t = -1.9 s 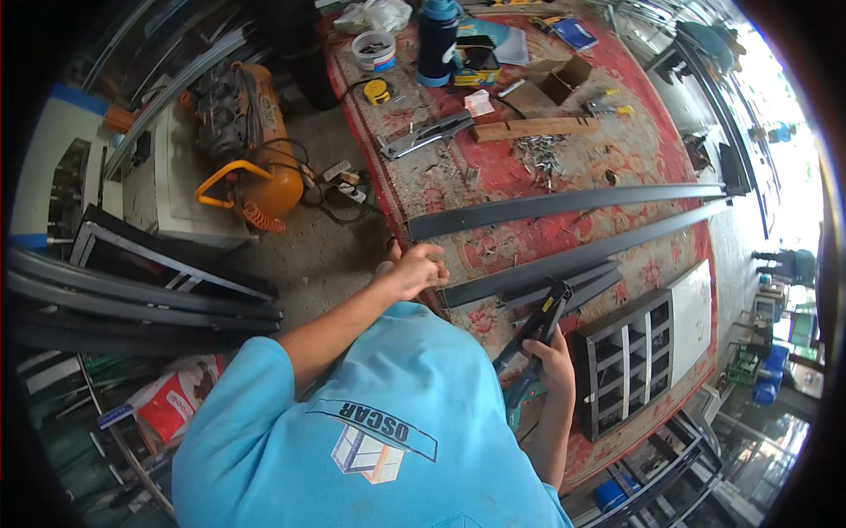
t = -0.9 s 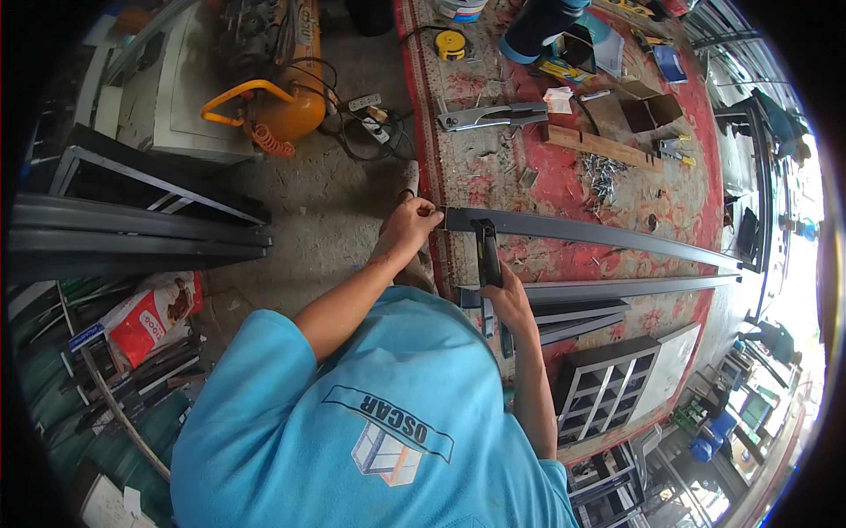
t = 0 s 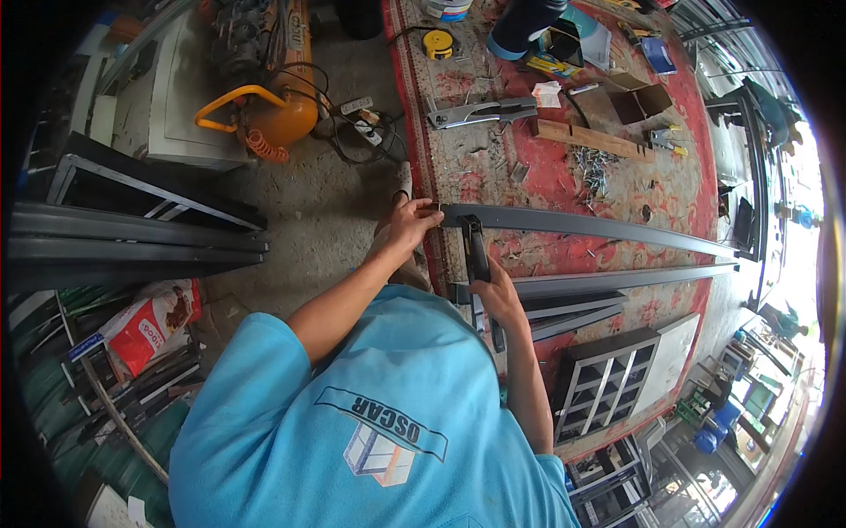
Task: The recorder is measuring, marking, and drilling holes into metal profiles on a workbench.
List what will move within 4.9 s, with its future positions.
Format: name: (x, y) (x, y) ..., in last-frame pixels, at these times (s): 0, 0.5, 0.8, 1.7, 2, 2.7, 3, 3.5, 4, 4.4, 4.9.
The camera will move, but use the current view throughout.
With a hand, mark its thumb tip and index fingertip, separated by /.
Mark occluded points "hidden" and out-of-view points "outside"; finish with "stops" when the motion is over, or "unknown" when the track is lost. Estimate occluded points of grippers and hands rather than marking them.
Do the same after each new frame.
black hand rivet gun: (478, 268) (479, 264) (477, 258) (481, 223) (483, 222) (458, 213) (461, 206) (447, 194) (451, 194) (455, 199) (455, 201)
long dark grey metal profile: (603, 228) (603, 228) (603, 229) (611, 216) (610, 215) (614, 209) (646, 230) (656, 228) (657, 229) (655, 227) (664, 233)
left hand: (442, 213)/(433, 202) (452, 222)/(443, 215) (450, 220)/(442, 213) (455, 193)/(447, 185) (457, 190)/(451, 183) (441, 191)/(445, 189) (429, 178)/(434, 174) (425, 172)/(425, 167) (426, 172)/(428, 167) (426, 176)/(430, 170) (409, 158)/(413, 164)
right hand: (474, 286)/(475, 257) (474, 283)/(476, 258) (468, 262)/(477, 257) (477, 227)/(487, 220) (474, 226)/(487, 219) (480, 242)/(476, 238) (461, 231)/(461, 226) (452, 220)/(457, 211) (455, 223)/(457, 216) stops

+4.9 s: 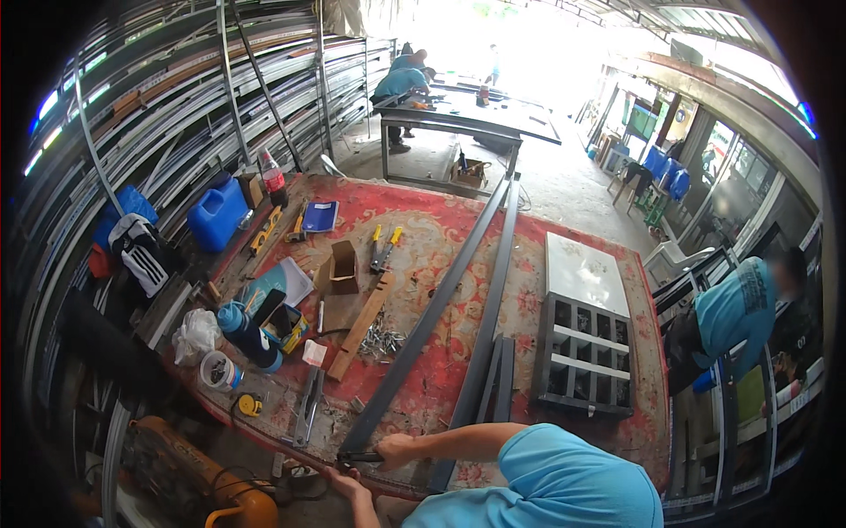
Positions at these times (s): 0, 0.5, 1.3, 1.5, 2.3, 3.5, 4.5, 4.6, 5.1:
black hand rivet gun: (368, 457) (411, 463) (485, 462) (492, 458) (546, 441) (520, 418) (435, 391) stops
long dark grey metal profile: (439, 300) (455, 306) (478, 316) (493, 316) (493, 316) (434, 318) (427, 321) (438, 318) (436, 317)
left hand: (325, 467)/(334, 465) (337, 450)/(339, 456) (321, 450)/(319, 451) (326, 463)/(322, 461) (335, 478)/(331, 473) (353, 456)/(350, 462) (355, 474)/(349, 476) (354, 482)/(338, 476) (356, 481)/(356, 458)
right hand: (383, 467)/(384, 456) (423, 477)/(429, 463) (487, 480)/(489, 473) (492, 475)/(493, 469) (551, 453)/(554, 443) (520, 433)/(522, 423) (429, 414)/(427, 406) (456, 430)/(451, 425) (523, 445)/(518, 439)

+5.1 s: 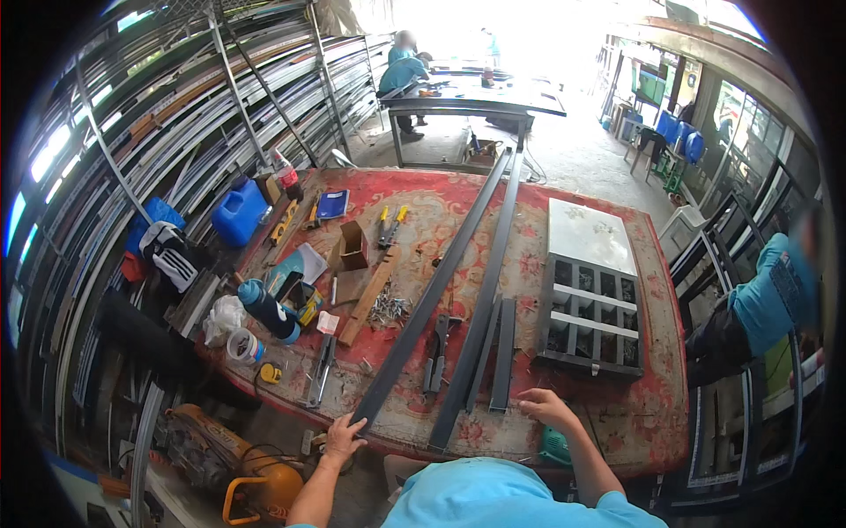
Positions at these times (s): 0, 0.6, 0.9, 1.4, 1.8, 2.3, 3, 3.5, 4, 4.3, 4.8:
left hand: (366, 443)/(366, 419) (364, 438)/(368, 420) (369, 438)/(373, 421) (370, 439)/(377, 417) stops
right hand: (522, 403)/(519, 398) (467, 440)/(466, 433) (420, 454)/(421, 447) (438, 468)/(447, 461) (443, 477)/(453, 464) (439, 472)/(446, 459) (435, 473)/(444, 462) (439, 470)/(447, 458) (466, 463)/(483, 447) stops

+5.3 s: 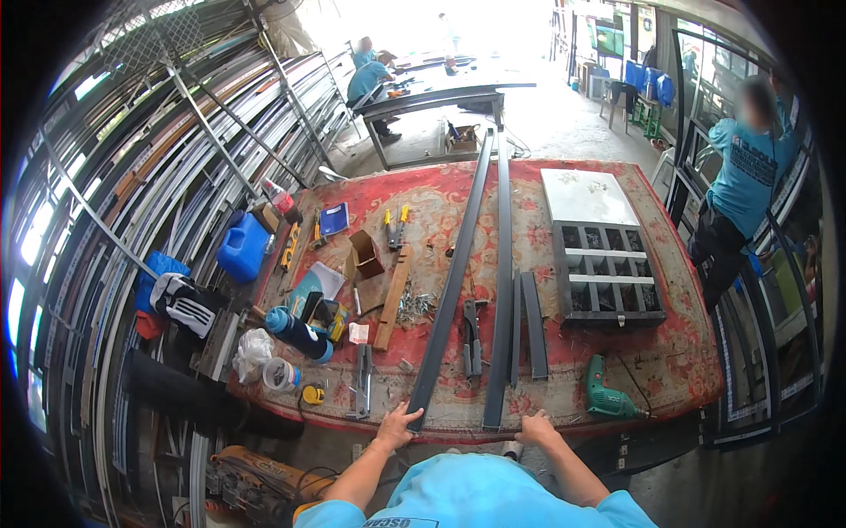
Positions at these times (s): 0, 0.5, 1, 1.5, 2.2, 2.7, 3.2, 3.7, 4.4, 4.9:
right hand: (518, 437)/(529, 420) (517, 435)/(528, 423) (516, 436)/(529, 425) (517, 441)/(527, 428) (561, 410)/(561, 404) (510, 455)/(510, 441) (517, 449)/(517, 438) (512, 448)/(513, 438) (515, 451)/(517, 441) (502, 463)/(506, 454)

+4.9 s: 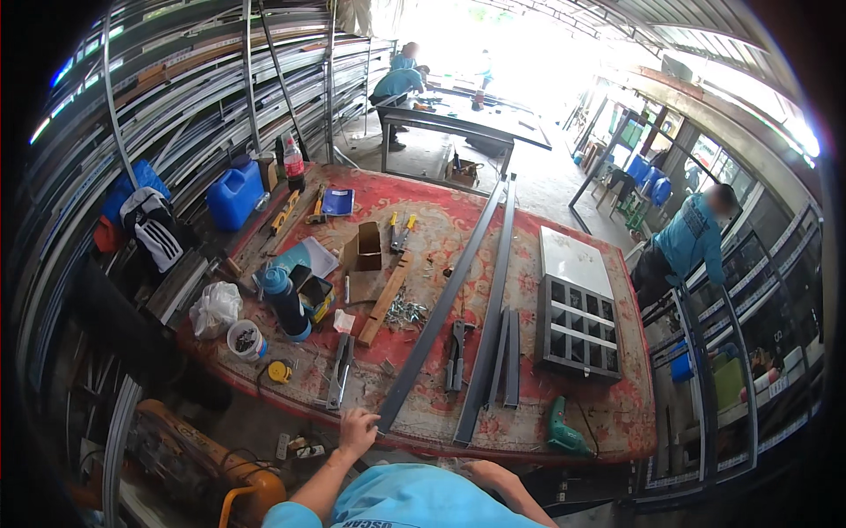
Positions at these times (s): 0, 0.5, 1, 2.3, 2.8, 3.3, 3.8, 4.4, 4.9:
long dark grey metal profile: (452, 290) (450, 292) (447, 291) (436, 294) (439, 304) (443, 297) stops
green electric drill: (563, 434) (563, 434) (563, 434) (563, 434) (558, 424) (555, 437) (576, 445) (570, 394) (569, 384)
left hand: (378, 428)/(379, 417) (379, 428)/(383, 435) (376, 425)/(373, 432) (370, 424)/(363, 431) (372, 425)/(365, 432) (376, 428)/(369, 433) stops
right hand: (463, 478)/(464, 471) (472, 483)/(473, 475) (501, 464)/(501, 458) (564, 443)/(577, 432) (555, 453)/(569, 420) (555, 439)/(539, 430) (586, 452)/(581, 450) (588, 410)/(580, 399) (578, 393)/(579, 377)

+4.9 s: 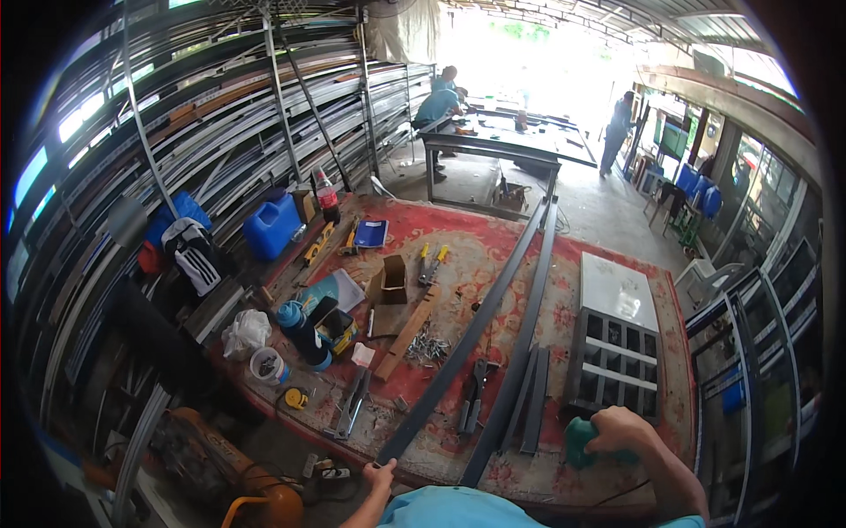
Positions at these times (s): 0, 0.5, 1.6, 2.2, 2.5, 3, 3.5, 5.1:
long dark grey metal profile: (476, 327) (474, 322) (436, 374) (433, 375) stops
green electric drill: (582, 441) (601, 387) (414, 457) (405, 457) (402, 457) (393, 458) (381, 457) (387, 454)
left hand: (394, 460)/(386, 464) (391, 458)/(382, 463) (405, 464)/(394, 464) stops
right hand: (593, 450)/(600, 430) (620, 416)/(606, 401) (435, 469)/(424, 434) (424, 469)/(413, 436) (421, 468)/(409, 437) (409, 466)/(401, 440) (396, 465)/(388, 440) (404, 463)/(389, 437)

